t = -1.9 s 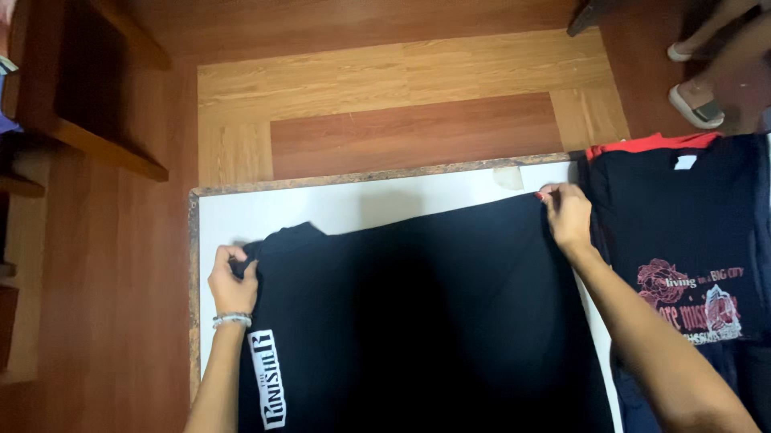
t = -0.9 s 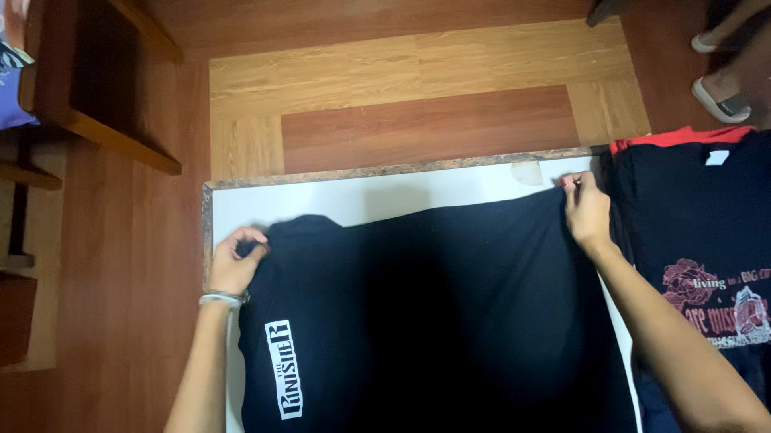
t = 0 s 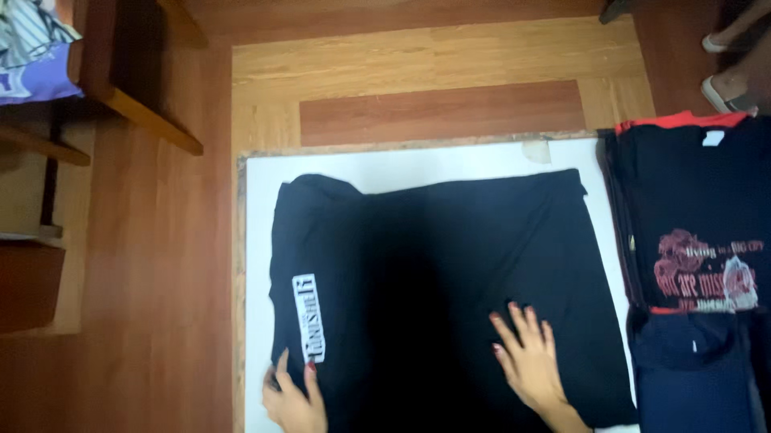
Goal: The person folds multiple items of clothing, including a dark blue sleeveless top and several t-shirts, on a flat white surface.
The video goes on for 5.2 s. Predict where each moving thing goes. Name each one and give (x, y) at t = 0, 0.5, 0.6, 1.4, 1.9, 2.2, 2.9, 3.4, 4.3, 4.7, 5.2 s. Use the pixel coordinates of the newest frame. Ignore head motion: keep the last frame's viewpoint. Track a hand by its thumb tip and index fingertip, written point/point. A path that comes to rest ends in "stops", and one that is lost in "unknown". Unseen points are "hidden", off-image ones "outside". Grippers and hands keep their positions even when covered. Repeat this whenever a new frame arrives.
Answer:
black Punisher t-shirt: (440, 307) (440, 305) (435, 302) (428, 306) (430, 299) (437, 304) (439, 307) (438, 320) (444, 312) (423, 318) (445, 328)
left hand: (306, 365)/(274, 357) (277, 357)/(260, 361) (274, 353)/(253, 359) outside outside outside outside outside outside outside (286, 245)/(267, 233)
right hand: (498, 344)/(500, 311) (524, 366)/(526, 332) (546, 370)/(550, 337) (626, 391)/(636, 390) (631, 400)/(641, 396) outside/(618, 412) outside outside outside outside (362, 220)/(367, 199)

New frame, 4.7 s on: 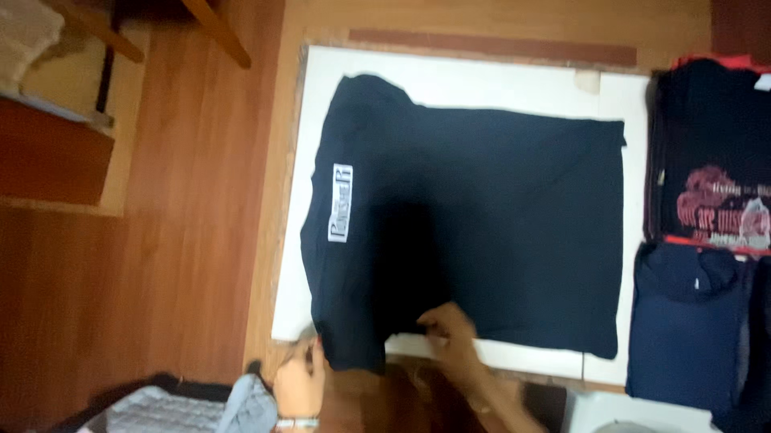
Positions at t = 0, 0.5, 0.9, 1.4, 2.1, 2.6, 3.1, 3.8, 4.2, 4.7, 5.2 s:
black Punisher t-shirt: (461, 223) (485, 226) (485, 214) (481, 197) (486, 195) (483, 187) (477, 201) (461, 208) (465, 213) (458, 215) (452, 213)
left hand: (321, 345)/(316, 346) (348, 133)/(332, 120) (364, 146)/(368, 141) (380, 138)/(386, 122) (366, 69)/(371, 69) (370, 63)/(370, 35) (393, 150)/(383, 117) (342, 316)/(318, 319) (319, 253)/(304, 264) (288, 246)/(288, 248) (287, 243)/(282, 249)
right hand: (429, 325)/(422, 319) (423, 119)/(431, 100) (424, 133)/(421, 125) (410, 131)/(405, 115) (422, 77)/(430, 82) (432, 63)/(438, 57) (409, 132)/(412, 101) (586, 323)/(607, 313) (599, 329)/(622, 334) (621, 329)/(626, 331) (612, 227)/(629, 225)

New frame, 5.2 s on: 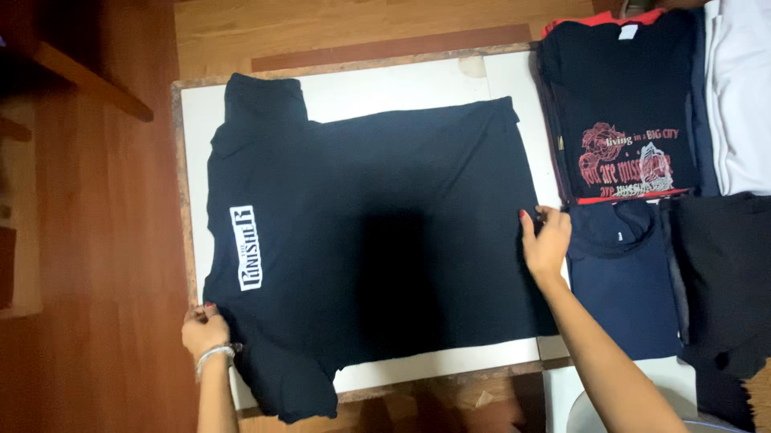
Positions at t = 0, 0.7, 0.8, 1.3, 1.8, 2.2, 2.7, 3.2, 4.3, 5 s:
black Punisher t-shirt: (373, 235) (373, 238) (373, 236) (373, 244) (376, 245) (380, 247) (382, 244) (387, 238) (373, 244) (374, 215)
left hand: (211, 305)/(207, 312) (208, 297)/(200, 307) (212, 296)/(201, 309) (216, 334)/(216, 343) (236, 349)/(226, 359) (240, 365)/(232, 368) (267, 380)/(241, 382) (284, 406)/(286, 393) (204, 361)/(221, 352) (217, 304)/(212, 298)
right hand: (525, 216)/(540, 210) (533, 194)/(541, 195) (536, 194)/(545, 196) (535, 231)/(543, 233) (543, 251)/(561, 246) (550, 279)/(561, 276) (550, 304)/(561, 294) (542, 356)/(536, 335) (558, 299)/(555, 271) (514, 255)/(523, 238)

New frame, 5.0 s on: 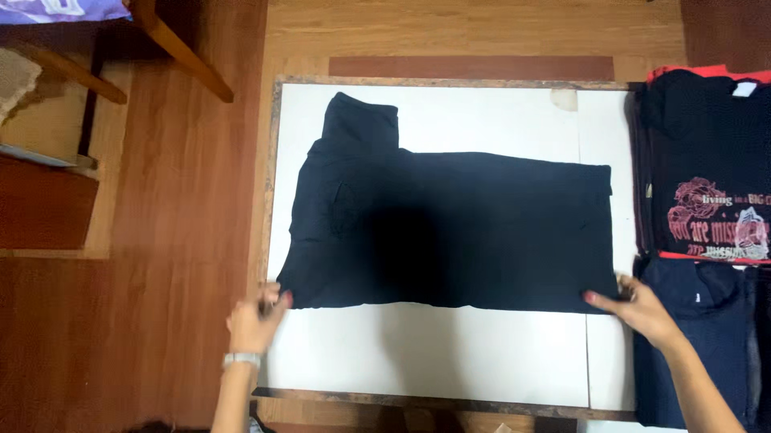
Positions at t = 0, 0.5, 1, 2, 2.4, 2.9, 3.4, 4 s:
black Punisher t-shirt: (448, 232) (453, 230) (483, 235) (485, 189) (478, 188) (449, 216) (456, 236) (491, 187)
left hand: (283, 295)/(278, 288) (257, 279)/(259, 279) (174, 181)/(190, 163) (108, 80)/(140, 71) (142, 43)/(163, 29) (158, 82)/(172, 63) (182, 152)/(196, 159) (123, 44)/(150, 36)
right hand: (590, 298)/(599, 281) (639, 281)/(635, 275) outside outside outside outside/(744, 183) outside outside

